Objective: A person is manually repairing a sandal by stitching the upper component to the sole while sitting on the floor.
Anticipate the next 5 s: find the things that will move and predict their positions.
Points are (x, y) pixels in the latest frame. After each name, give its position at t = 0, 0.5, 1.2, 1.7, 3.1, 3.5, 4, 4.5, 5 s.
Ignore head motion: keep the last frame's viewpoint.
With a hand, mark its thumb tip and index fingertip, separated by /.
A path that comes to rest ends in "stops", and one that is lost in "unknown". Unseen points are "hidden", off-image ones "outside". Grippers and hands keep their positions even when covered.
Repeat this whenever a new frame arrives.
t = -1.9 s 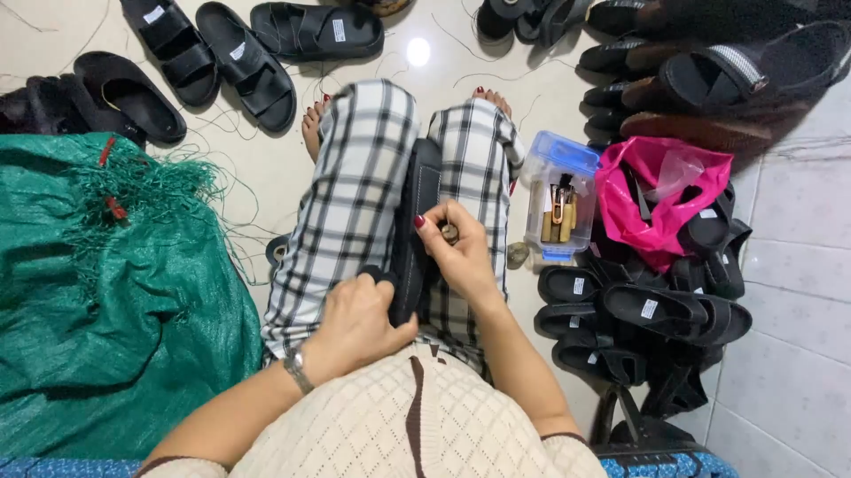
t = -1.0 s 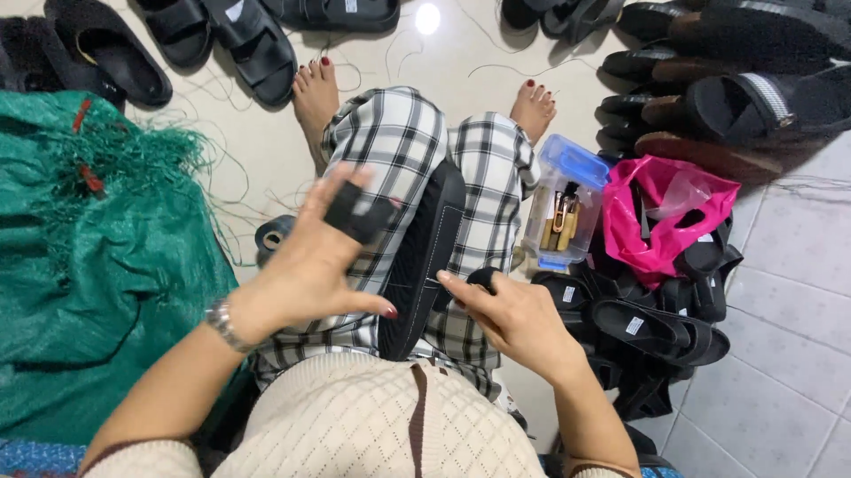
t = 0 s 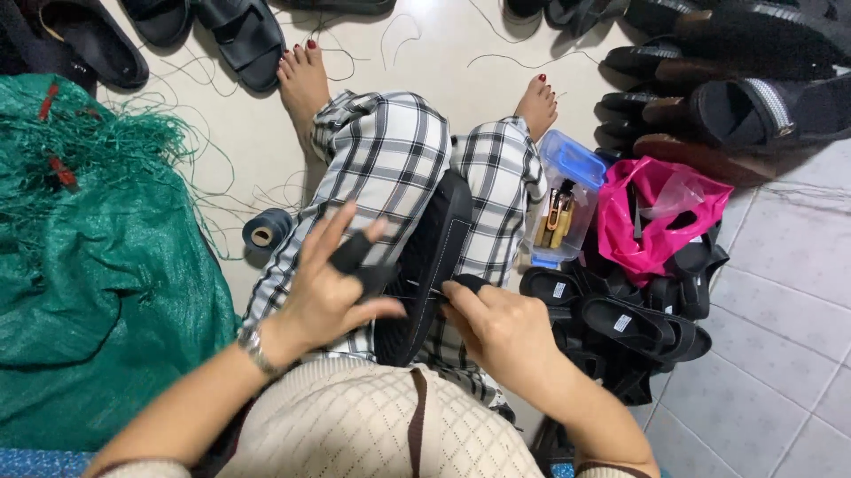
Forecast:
wooden-handled stitching awl: (459, 300) (460, 295) (503, 319) (493, 324) (535, 293) (494, 295) (491, 300) (468, 295) (466, 290)
thin stitching thread: hidden hidden (438, 303) (440, 294) (442, 283) (440, 294) (432, 291) (423, 287) (415, 283)
left hand: (406, 310)/(377, 292) (407, 320)/(407, 295) (441, 348)/(400, 305) (407, 294)/(401, 283) (224, 219)/(188, 227) (412, 324)/(429, 215) (415, 324)/(437, 222) (414, 307)/(395, 264) (418, 315)/(402, 311)
right hand: (454, 308)/(448, 285) (451, 298)/(449, 289) (458, 324)/(459, 322) (479, 288)/(472, 279) (506, 297)/(495, 263) (484, 305)/(460, 278) (499, 325)/(458, 275) (460, 301)/(455, 276) (462, 295)/(451, 282)

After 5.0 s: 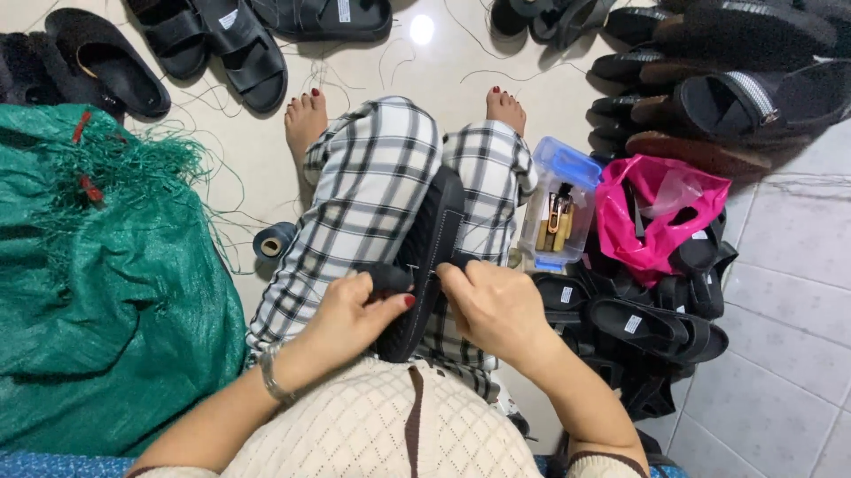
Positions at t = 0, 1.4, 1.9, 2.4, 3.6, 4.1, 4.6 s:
wooden-handled stitching awl: (459, 279) (518, 297) (491, 307) (488, 267) (479, 285) (463, 277) (532, 317)
thin stitching thread: (411, 275) (408, 271) (439, 282) hidden hidden hidden (433, 277)
left hand: (414, 305)/(399, 303) (376, 285)/(367, 289) (372, 332)/(358, 330) (393, 338)/(357, 357) (416, 310)/(435, 214) (393, 305)/(406, 297) (417, 308)/(394, 260)
right hand: (455, 284)/(445, 272) (503, 277)/(509, 263) (469, 295)/(464, 295) (460, 253)/(461, 265) (471, 292)/(441, 264) (456, 282)/(456, 276) (525, 328)/(504, 281)

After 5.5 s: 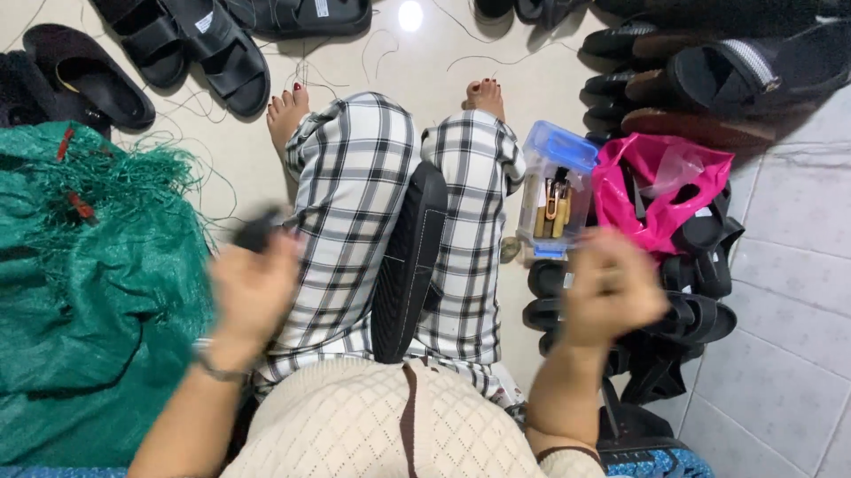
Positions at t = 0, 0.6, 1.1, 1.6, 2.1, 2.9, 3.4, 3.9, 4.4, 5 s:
wooden-handled stitching awl: (608, 280) (499, 275) (498, 244) (476, 269) (468, 274) (454, 262) (471, 268) (473, 273) (456, 267) (458, 267)
thin stitching thread: (415, 264) hidden hidden hidden hidden hidden (396, 257) (405, 273) (407, 266) (402, 254)
left hand: (290, 235)/(292, 240) (384, 306)/(401, 291) (353, 322)/(315, 345) (371, 281)/(355, 173) (407, 302)/(420, 208) (416, 300)/(399, 276) (375, 269)/(382, 253) (397, 287)/(394, 286) (388, 282)/(388, 269) (400, 263)/(397, 253)
right hand: (591, 234)/(593, 234) (474, 277)/(471, 288) (469, 244)/(467, 223) (469, 279)/(437, 251) (467, 292)/(435, 249) (445, 264)/(437, 250) (476, 275)/(432, 252) (472, 279)/(432, 257) (452, 276)/(427, 242) (452, 261)/(403, 234)

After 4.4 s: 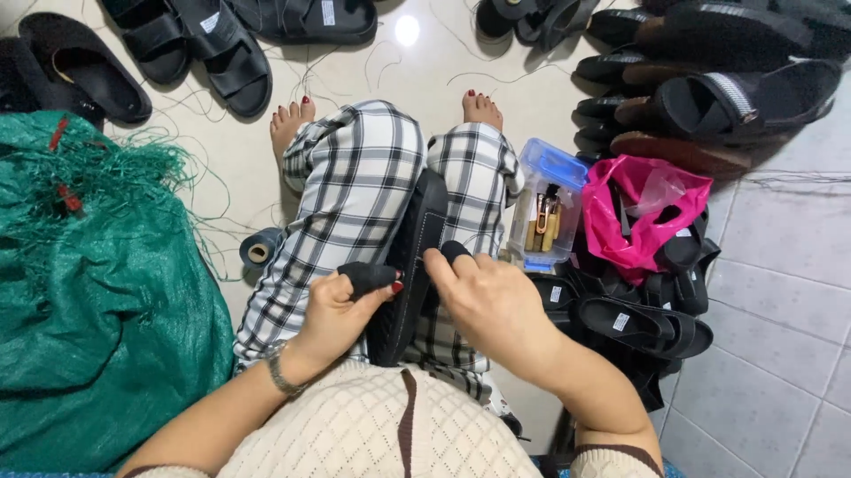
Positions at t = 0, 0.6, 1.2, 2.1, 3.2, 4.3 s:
wooden-handled stitching awl: (459, 274) (461, 273) (459, 271) (491, 290) (498, 293) (482, 269)
thin stitching thread: (410, 271) (405, 260) (395, 262) (420, 267) (433, 275) hidden
left hand: (390, 287)/(391, 274) (403, 268)/(399, 258) (377, 263)/(382, 255) (408, 306)/(395, 253) (393, 345)/(380, 348) (398, 300)/(408, 191)
right hand: (454, 283)/(431, 248) (455, 267)/(409, 239) (451, 270)/(405, 236) (459, 307)/(457, 308) (465, 294)/(462, 298) (471, 280)/(445, 250)

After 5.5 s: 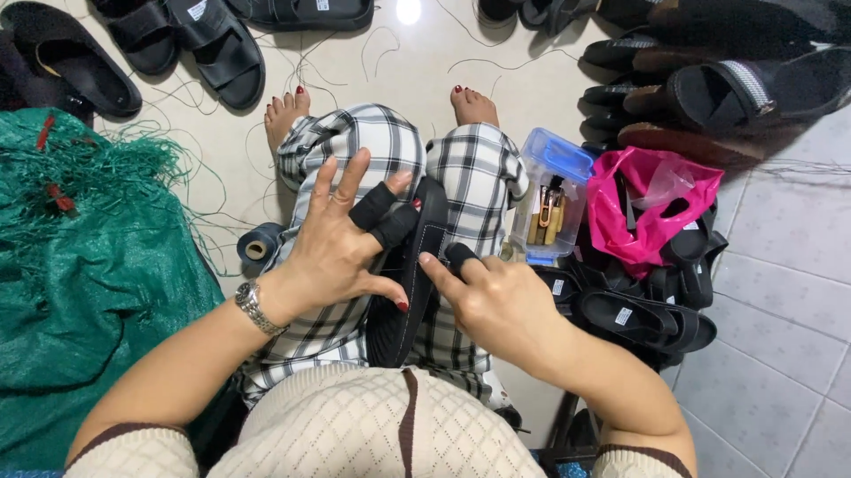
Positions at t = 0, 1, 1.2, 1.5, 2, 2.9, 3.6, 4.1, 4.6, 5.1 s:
wooden-handled stitching awl: (460, 276) (529, 317) (495, 298) (525, 306) (509, 307) (505, 285) (498, 245) (479, 270) (479, 277) (487, 279)
thin stitching thread: hidden (434, 276) (435, 265) (434, 271) (436, 270) (437, 258) (442, 254) (430, 256) (418, 258) (405, 259)
left hand: (409, 305)/(422, 203) (404, 302)/(389, 259) (398, 308)/(351, 293) (418, 306)/(395, 237) (422, 327)/(397, 238) (395, 276)/(348, 290) (383, 331)/(340, 357) (377, 285)/(366, 179) (410, 305)/(420, 205) (378, 273)/(341, 291)
right hand: (466, 291)/(432, 250) (519, 324)/(491, 286) (462, 292)/(459, 270) (489, 323)/(477, 308) (460, 315)/(460, 311) (466, 274)/(477, 229) (463, 239)/(468, 240) (470, 281)/(441, 252) (484, 296)/(441, 251) (456, 332)/(443, 313)

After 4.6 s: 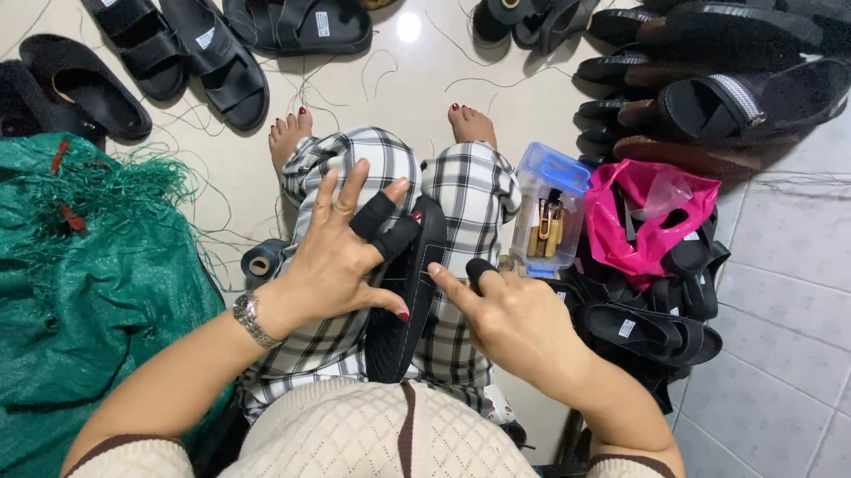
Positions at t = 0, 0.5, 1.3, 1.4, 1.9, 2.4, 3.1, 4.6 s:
black sandal with white stitching: (410, 289) (408, 290) (404, 290) (404, 291) (413, 289) (432, 285) (419, 286) (411, 287)
wooden-handled stitching awl: (476, 288) (484, 290) (515, 319) (497, 317) (506, 285) (478, 286) (491, 308) (480, 272)
thin stitching thread: (416, 269) (404, 271) (430, 282) (431, 279) (433, 275) (443, 274) (435, 284) hidden
left hand: (408, 316)/(418, 218) (377, 285)/(341, 302) (410, 315)/(383, 261) (396, 314)/(365, 246) (410, 313)/(386, 246) (412, 305)/(404, 258) (370, 324)/(334, 330) (400, 308)/(414, 217)
right hand: (482, 307)/(439, 263) (454, 343)/(441, 324) (510, 327)/(497, 300) (478, 330)/(473, 287) (480, 307)/(482, 309) (463, 302)/(465, 295) (464, 305)/(466, 301) (473, 285)/(442, 257)

